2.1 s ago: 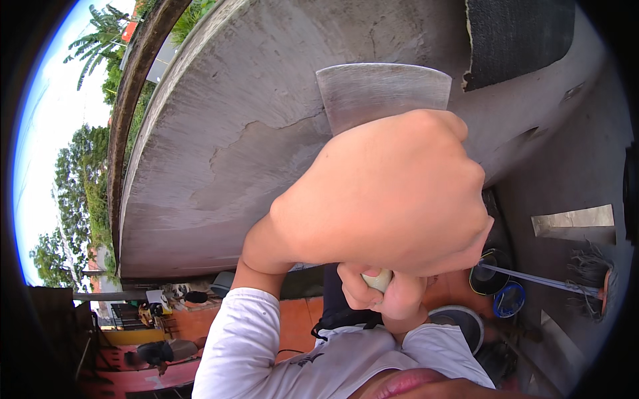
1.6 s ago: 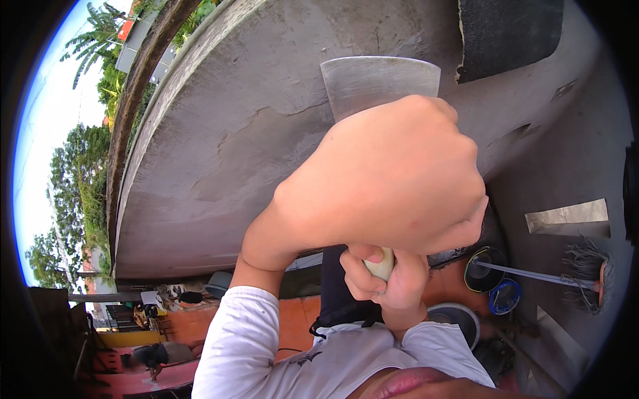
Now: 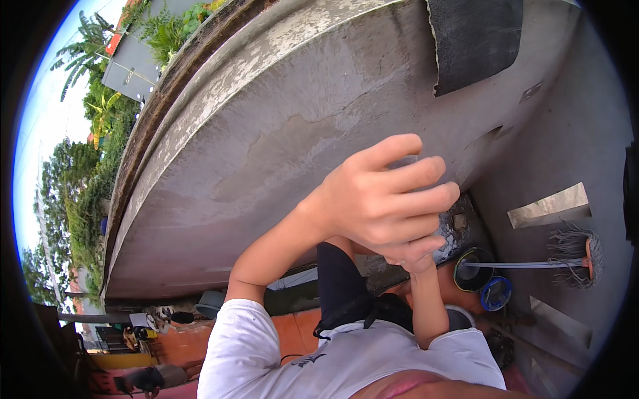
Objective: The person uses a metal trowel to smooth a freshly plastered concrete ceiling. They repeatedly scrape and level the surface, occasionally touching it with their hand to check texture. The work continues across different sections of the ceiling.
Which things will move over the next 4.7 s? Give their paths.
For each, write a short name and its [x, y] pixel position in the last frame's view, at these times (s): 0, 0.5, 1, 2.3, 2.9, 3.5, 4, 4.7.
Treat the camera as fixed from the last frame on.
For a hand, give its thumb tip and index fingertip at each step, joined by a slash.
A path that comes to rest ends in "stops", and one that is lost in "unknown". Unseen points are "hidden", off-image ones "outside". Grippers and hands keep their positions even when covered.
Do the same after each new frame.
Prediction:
metal putty knife with cream handle: [404, 163] [452, 238] [338, 180] [315, 148] [320, 163] [319, 150] [324, 133] [346, 145]
left hand: [434, 213]/[419, 195] [415, 230]/[429, 189] [389, 256]/[386, 231] [353, 245]/[380, 247] [357, 246]/[380, 246] [379, 234]/[399, 222] [393, 227]/[401, 227] [397, 223]/[401, 233]
right hand: [407, 227]/[388, 221] [449, 260]/[449, 229] [383, 220]/[367, 186] [287, 170]/[296, 171] [288, 174]/[300, 178] [296, 184]/[304, 180] [312, 159]/[321, 155] [336, 229]/[343, 224]

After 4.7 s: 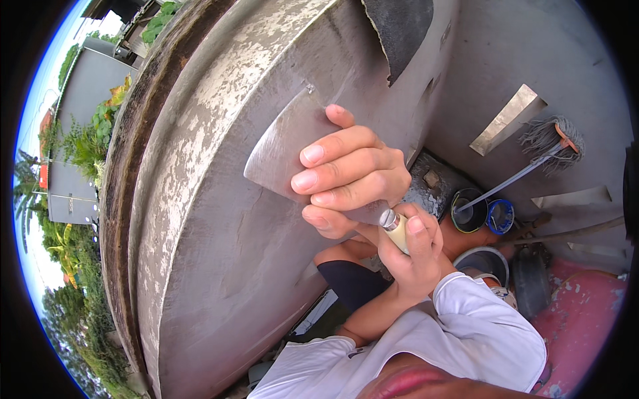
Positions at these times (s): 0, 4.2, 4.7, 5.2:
metal putty knife with cream handle: [321, 168] [344, 161] [334, 266] [320, 295]
left hand: [414, 216]/[419, 222] [409, 190]/[429, 196] [394, 282]/[407, 272] [352, 309]/[361, 313]
right hand: [352, 252]/[357, 244] [291, 180]/[314, 178] [279, 264]/[273, 302] [249, 193]/[259, 79]

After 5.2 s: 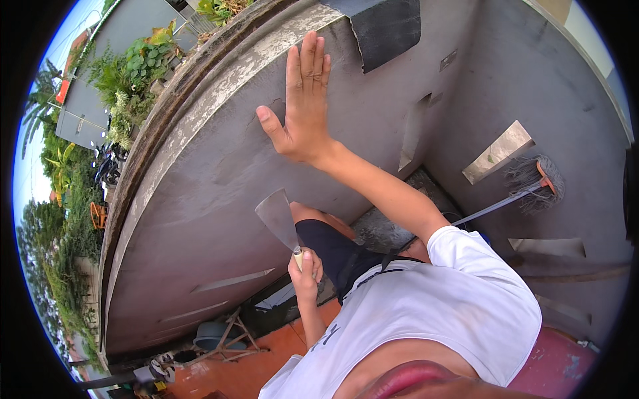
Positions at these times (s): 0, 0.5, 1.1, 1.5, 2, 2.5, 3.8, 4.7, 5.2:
metal putty knife with cream handle: [285, 229] [283, 217] [277, 209] [317, 156] [327, 138] [328, 138] [327, 136] [319, 100] [330, 129]
left hand: [306, 250]/[313, 259] [303, 242]/[310, 248] [310, 234]/[317, 226] [323, 194]/[320, 174] [298, 139]/[313, 109] [302, 130]/[312, 109] [305, 130]/[312, 110] [293, 89]/[301, 61] [305, 111]/[312, 91]
right hand: [265, 107]/[291, 49] [285, 101]/[300, 48] [303, 163]/[298, 115] [351, 197]/[338, 160] [352, 172]/[340, 142] [349, 177]/[341, 145] [353, 174]/[340, 144] [348, 143]/[334, 107] [353, 161]/[338, 129]

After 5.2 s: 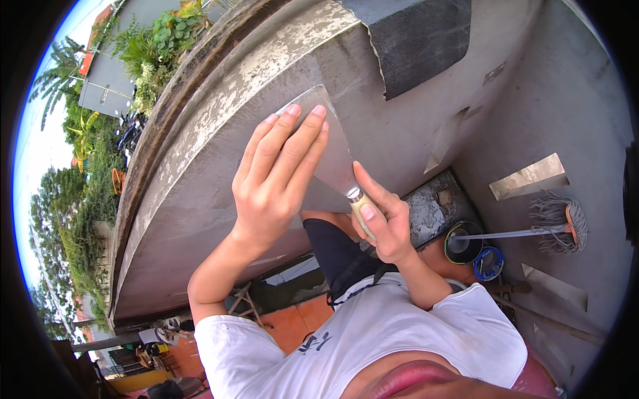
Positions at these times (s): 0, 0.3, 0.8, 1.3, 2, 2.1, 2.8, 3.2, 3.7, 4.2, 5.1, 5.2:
metal putty knife with cream handle: [337, 165] [340, 157] [331, 153] [329, 146] [333, 168] [326, 151] [339, 168] [342, 162] [341, 160] [342, 164] [331, 151] [332, 157]
left hand: [308, 144]/[316, 119] [311, 138]/[319, 113] [301, 133]/[310, 104] [305, 134]/[315, 107] [300, 140]/[320, 122] [293, 131]/[314, 109] [322, 145]/[328, 129] [307, 142]/[332, 122] [313, 130]/[329, 116] [316, 138]/[333, 125] [298, 127]/[325, 112] [294, 134]/[324, 117]

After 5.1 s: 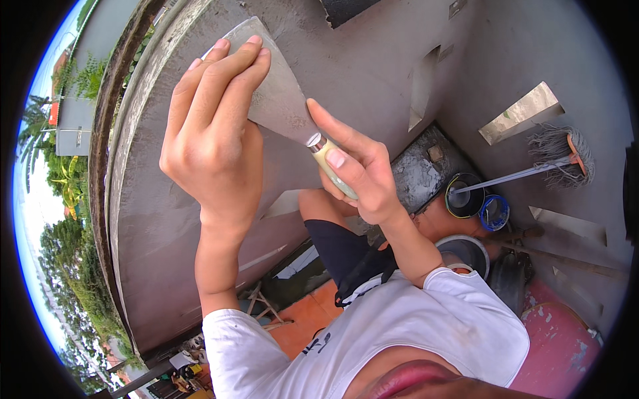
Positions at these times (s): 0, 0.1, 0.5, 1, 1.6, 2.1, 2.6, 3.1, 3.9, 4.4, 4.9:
metal putty knife with cream handle: [283, 107] [286, 113] [292, 120] [276, 89] [281, 101] [258, 63] [436, 220] [454, 245] [426, 187] [319, 215] [306, 218]
left hand: [236, 88]/[262, 60] [234, 98]/[263, 67] [236, 100]/[265, 69] [218, 80]/[250, 41] [216, 85]/[248, 49] [197, 49]/[228, 13] [260, 36]/outside [312, 147]/[328, 119] [384, 238]/[389, 219] [340, 249]/[313, 222] [315, 253]/[307, 245]
right hand: [331, 156]/[308, 111] [330, 160]/[307, 116] [332, 163]/[308, 116] [335, 146]/[307, 98] [333, 145]/[305, 94] [315, 114]/[284, 64] [438, 226]/[440, 220] [452, 250]/[448, 253] [430, 196]/[432, 176] [334, 232]/[327, 200] [300, 221]/[298, 209]

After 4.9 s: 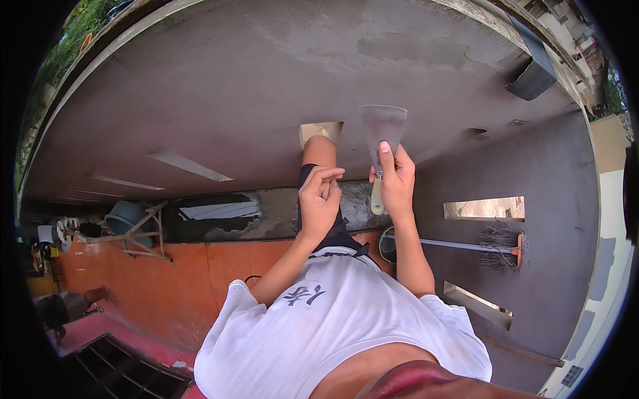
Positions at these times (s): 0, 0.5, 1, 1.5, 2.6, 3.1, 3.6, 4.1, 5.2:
metal putty knife with cream handle: [381, 148] [382, 119] [380, 86] [382, 84] [383, 57] [388, 54] [385, 58] [378, 79] [380, 71]
left hand: [337, 185]/[341, 173] [341, 178]/[345, 176] [363, 131]/[373, 152] [366, 133]/[382, 153] [362, 113]/[385, 135] [364, 109]/[387, 134] [360, 116]/[383, 136] [360, 130]/[371, 149] [363, 129]/[382, 166]
right hand: [383, 145]/[374, 139] [386, 110]/[384, 98] [369, 63]/[369, 59] [367, 54]/[362, 49] [369, 32]/[363, 26] [375, 26]/[368, 21] [369, 31]/[362, 24] [383, 68]/[396, 58] [385, 52]/[360, 78]

